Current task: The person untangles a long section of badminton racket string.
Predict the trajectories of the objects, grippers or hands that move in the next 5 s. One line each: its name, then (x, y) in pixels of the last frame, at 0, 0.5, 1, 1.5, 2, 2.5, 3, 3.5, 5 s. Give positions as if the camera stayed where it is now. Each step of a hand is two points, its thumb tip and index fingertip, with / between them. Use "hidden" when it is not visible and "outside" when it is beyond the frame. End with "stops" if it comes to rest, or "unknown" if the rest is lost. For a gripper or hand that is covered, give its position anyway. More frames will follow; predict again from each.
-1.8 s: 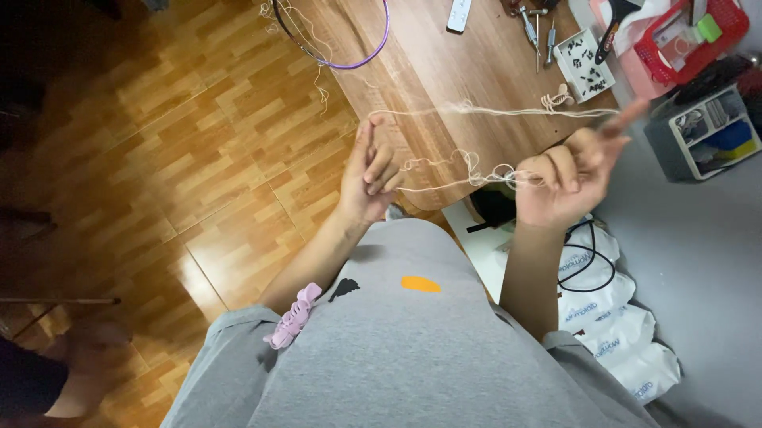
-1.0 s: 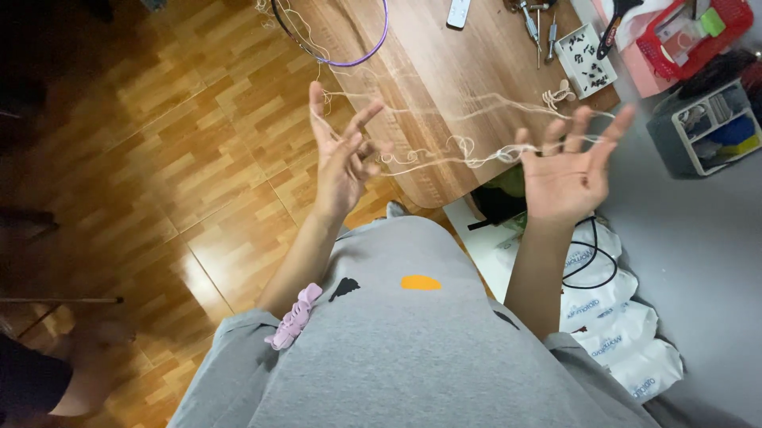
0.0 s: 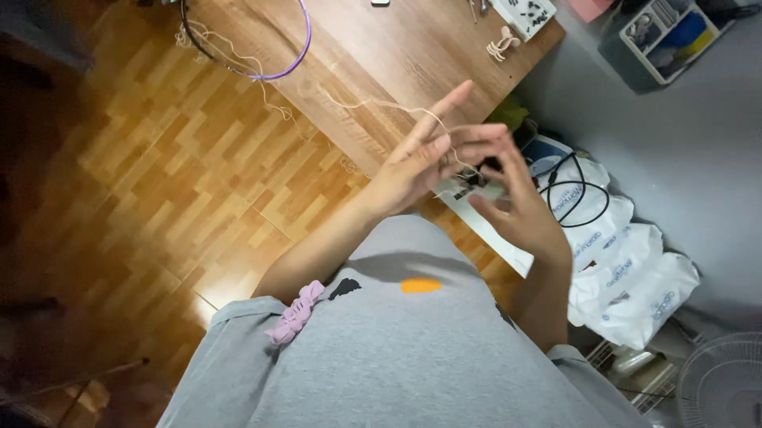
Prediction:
white badminton racket string: (443, 131) (400, 169) (439, 137) (418, 149) (400, 147) (406, 162) (412, 137) (401, 124) (360, 152)
left hand: (441, 133)/(469, 86) (369, 104)/(400, 108) (390, 138)/(365, 86) (411, 141)/(403, 101) (403, 148)/(407, 129) (387, 144)/(395, 144) (340, 133)/(345, 137) (266, 122)/(271, 122) (346, 164)/(351, 171)
right hand: (470, 195)/(485, 149) (418, 183)/(418, 179) (450, 151)/(427, 156) (425, 161)/(421, 153) (412, 158)/(419, 152) (449, 131)/(447, 133) (527, 129)/(522, 151) (615, 116)/(589, 134) (389, 145)/(394, 141)

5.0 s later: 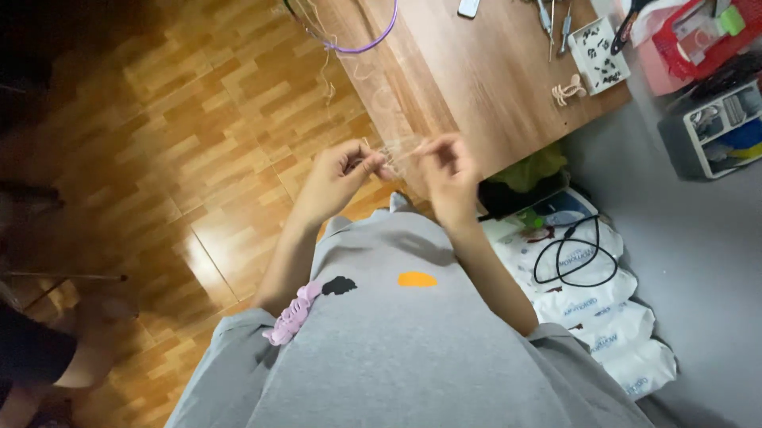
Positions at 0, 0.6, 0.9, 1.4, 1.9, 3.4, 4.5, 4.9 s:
white badminton racket string: (395, 152) (402, 149) (400, 154) (385, 161) (393, 164) (400, 174) (412, 174) (407, 175)
left hand: (379, 160)/(381, 168) (321, 125)/(329, 131) (288, 118)/(303, 129) (276, 126)/(237, 79) (325, 129)/(340, 123) (386, 165)/(392, 149) (399, 179)/(403, 160) (398, 183)/(400, 171)
right hand: (424, 153)/(431, 151) (560, 157)/(557, 155) (594, 169)/(592, 164) (585, 180)/(608, 172) (569, 192)/(568, 180) (412, 172)/(417, 168) (421, 173)/(428, 168) (414, 178)/(420, 173)

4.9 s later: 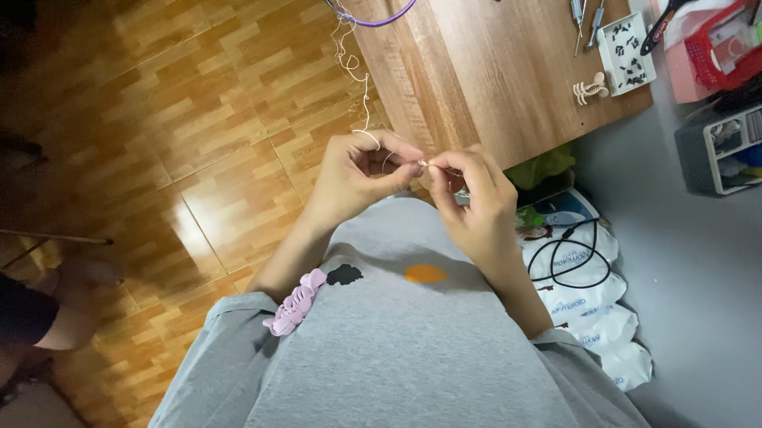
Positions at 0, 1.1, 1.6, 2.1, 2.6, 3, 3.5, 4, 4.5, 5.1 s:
white badminton racket string: (423, 163) (418, 159) (419, 167) (415, 166) (409, 152) (409, 140) (414, 161) (422, 150) (432, 164) (430, 162)
left hand: (411, 170)/(414, 157) (411, 165)/(410, 159) (412, 176)/(415, 166) (411, 173)/(414, 160) (413, 174)/(408, 168) (416, 179)/(408, 167) (419, 171)/(424, 171) (427, 173)/(432, 156) (434, 187)/(430, 173) (432, 181)/(430, 172)
right hand: (430, 167)/(438, 163) (431, 165)/(442, 161) (423, 173)/(438, 170) (419, 171)/(430, 166) (420, 163)/(429, 159) (419, 166)/(426, 158) (437, 165)/(437, 164) (441, 162)/(445, 167) (449, 172)/(450, 174) (442, 180)/(446, 169)

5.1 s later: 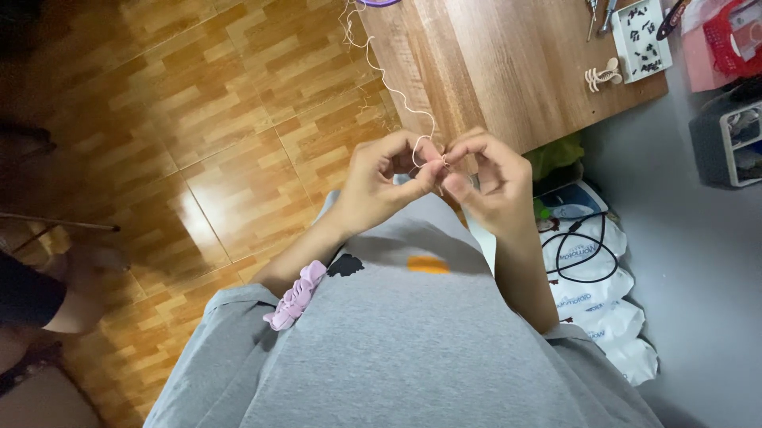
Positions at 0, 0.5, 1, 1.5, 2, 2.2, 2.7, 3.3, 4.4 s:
white badminton racket string: (435, 152) (438, 156) (436, 161) (434, 155) (428, 152) (427, 152) (437, 154) (438, 135) (443, 123)
right hand: (447, 170)/(451, 159) (447, 175)/(454, 164) (451, 164)/(457, 157) (450, 158)/(455, 151) (432, 163)/(443, 150) (428, 166)/(441, 152) (452, 152)/(463, 149) (461, 155)/(469, 154) (466, 144)/(452, 135)

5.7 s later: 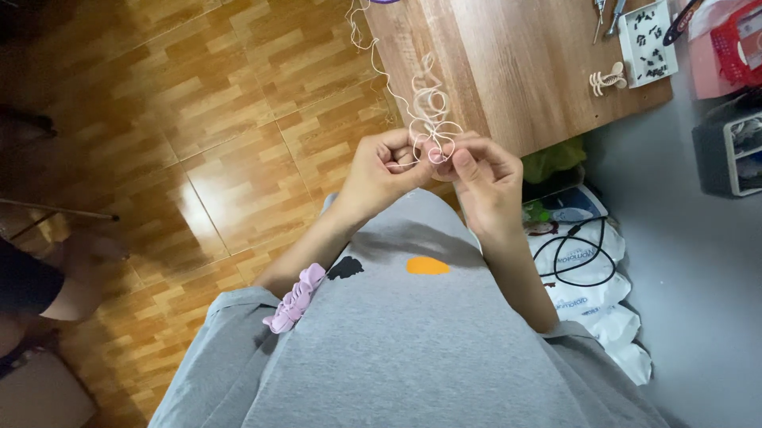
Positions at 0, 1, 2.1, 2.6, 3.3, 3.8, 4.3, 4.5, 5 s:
left hand: (434, 161)/(434, 157) (434, 164)/(436, 155) (433, 154)/(432, 147) (424, 147)/(420, 139) (424, 141)/(409, 138) (424, 137)/(410, 136) (415, 126)/(399, 128) (424, 129)/(411, 132) (440, 154)/(441, 152)
right hand: (460, 155)/(448, 151) (458, 156)/(453, 153) (443, 161)/(460, 144) (451, 153)/(454, 150) (447, 162)/(458, 172) (459, 159)/(462, 163) (474, 175)/(477, 181) (458, 185)/(463, 181) (467, 154)/(459, 144)

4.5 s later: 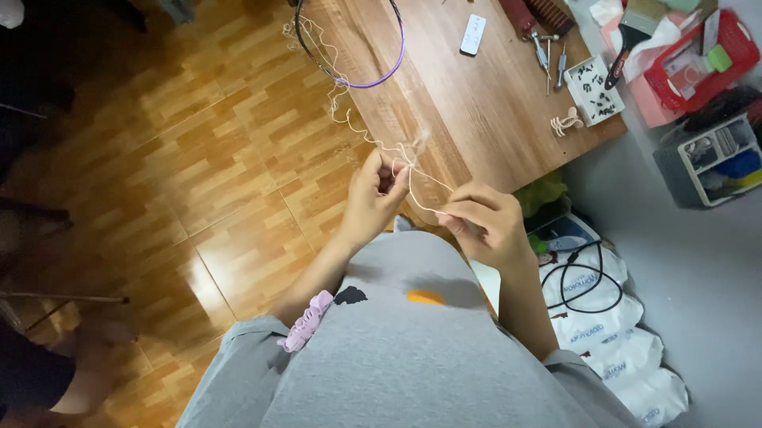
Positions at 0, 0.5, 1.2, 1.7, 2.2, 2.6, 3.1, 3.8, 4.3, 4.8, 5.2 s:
white badminton racket string: (408, 160) (420, 171) (419, 170) (400, 145) (411, 151) (401, 144) (398, 135) (406, 146) (400, 140) stops
left hand: (407, 170)/(395, 174) (423, 190)/(424, 187) (412, 174)/(413, 173) (397, 159)/(396, 155) (410, 166)/(407, 161) (395, 154)/(393, 152) (390, 141)/(386, 139) (390, 143)/(388, 139) (380, 132)/(376, 131) (358, 122)/(354, 120) (355, 121)/(351, 120)
right hand: (440, 213)/(445, 209) (446, 186)/(438, 179) (444, 196)/(438, 202) (487, 192)/(474, 197) (411, 193)/(414, 177) (438, 206)/(439, 212) (466, 204)/(459, 212) (528, 192)/(522, 203) (551, 210)/(542, 218) (570, 212)/(557, 225) (598, 210)/(585, 235)

